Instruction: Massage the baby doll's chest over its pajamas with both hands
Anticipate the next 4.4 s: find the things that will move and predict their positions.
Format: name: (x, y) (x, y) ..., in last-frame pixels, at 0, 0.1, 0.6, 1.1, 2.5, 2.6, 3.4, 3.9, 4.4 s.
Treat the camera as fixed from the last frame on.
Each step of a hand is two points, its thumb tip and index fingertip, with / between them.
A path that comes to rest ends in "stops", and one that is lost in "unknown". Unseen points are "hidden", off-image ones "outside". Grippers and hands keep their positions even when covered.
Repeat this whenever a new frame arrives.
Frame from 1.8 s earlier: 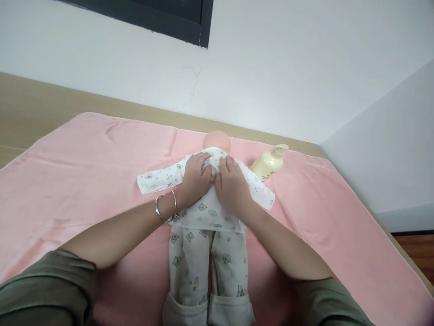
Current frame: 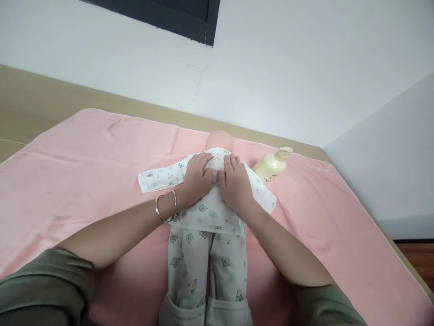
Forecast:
left hand: (207, 169)/(215, 158) (207, 169)/(215, 158) (212, 170)/(213, 157) (211, 164)/(214, 160) (214, 167)/(215, 160) (212, 164)/(213, 161) (212, 164)/(214, 158) (217, 174)/(219, 159) (213, 168)/(216, 157)
right hand: (220, 171)/(224, 156) (214, 181)/(217, 161) (223, 163)/(221, 149) (217, 172)/(219, 156) (222, 172)/(225, 157) (215, 180)/(218, 161) (217, 174)/(218, 154) (223, 165)/(229, 151) (222, 166)/(225, 154)

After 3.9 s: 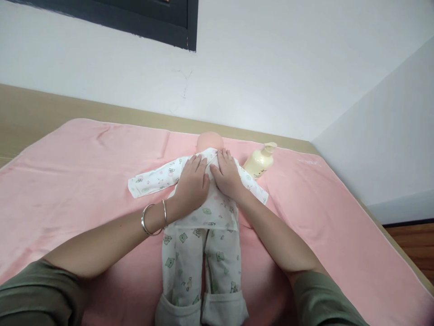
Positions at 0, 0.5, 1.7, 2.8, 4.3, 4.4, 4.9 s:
left hand: (206, 174)/(208, 159) (202, 168)/(205, 157) (199, 168)/(201, 157) (198, 162)/(201, 154) (205, 172)/(208, 161) (202, 165)/(205, 160) (203, 165)/(204, 156)
right hand: (212, 164)/(218, 151) (211, 165)/(214, 153) (211, 169)/(211, 162) (209, 168)/(213, 153) (214, 165)/(215, 156) (210, 171)/(212, 158) (214, 162)/(212, 153)

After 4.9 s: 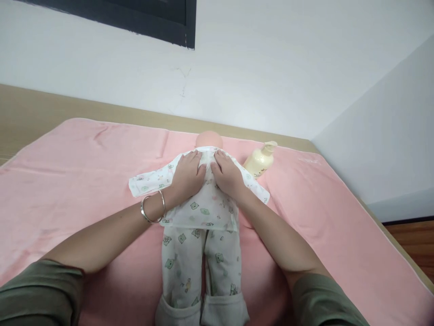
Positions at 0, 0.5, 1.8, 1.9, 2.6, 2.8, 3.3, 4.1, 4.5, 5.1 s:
left hand: (202, 165)/(203, 155) (199, 163)/(205, 158) (205, 170)/(208, 158) (208, 177)/(212, 163) (203, 171)/(212, 163) (199, 160)/(206, 163) (206, 175)/(209, 160) (200, 161)/(203, 154) stops
right hand: (213, 162)/(211, 153) (207, 174)/(207, 159) (212, 164)/(213, 152) (212, 164)/(210, 156) (219, 161)/(214, 162) (211, 174)/(206, 162) (218, 162)/(215, 157) (214, 163)/(212, 153) (217, 163)/(214, 152) (207, 174)/(203, 158)

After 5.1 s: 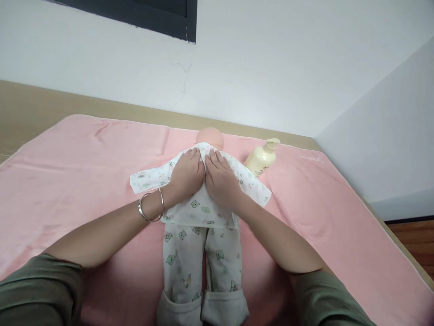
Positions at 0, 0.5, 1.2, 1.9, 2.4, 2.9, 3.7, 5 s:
left hand: (200, 161)/(205, 154) (199, 159)/(206, 156) (203, 161)/(213, 162) (202, 163)/(210, 155) (201, 163)/(211, 154) (201, 164)/(210, 162) (214, 146)/(203, 126) (234, 138)/(237, 135)
right hand: (208, 171)/(204, 155) (203, 176)/(203, 158) (207, 172)/(211, 152) (220, 159)/(222, 139) (212, 164)/(207, 146) (205, 167)/(201, 150) (308, 126)/(341, 79) (266, 129)/(257, 139)

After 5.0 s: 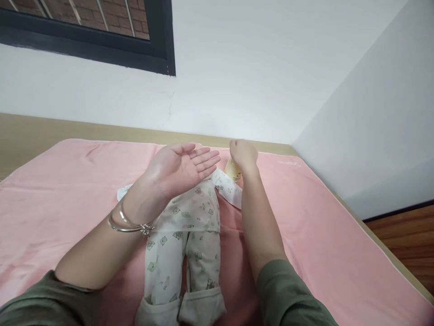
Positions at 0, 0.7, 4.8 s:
left hand: (197, 149)/(205, 147) (128, 139)/(160, 123) unknown
right hand: (235, 140)/(230, 149) (229, 139)/(237, 127) unknown

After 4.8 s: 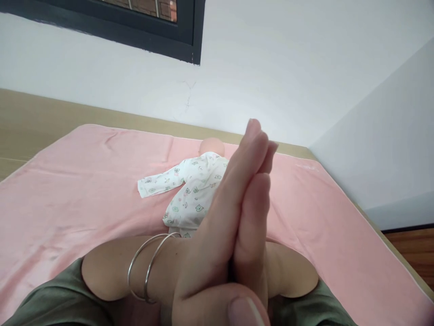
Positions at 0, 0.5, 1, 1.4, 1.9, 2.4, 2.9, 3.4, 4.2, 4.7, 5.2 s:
baby doll in white patterned pajamas: (200, 221) (200, 221) (200, 221) (206, 216) stops

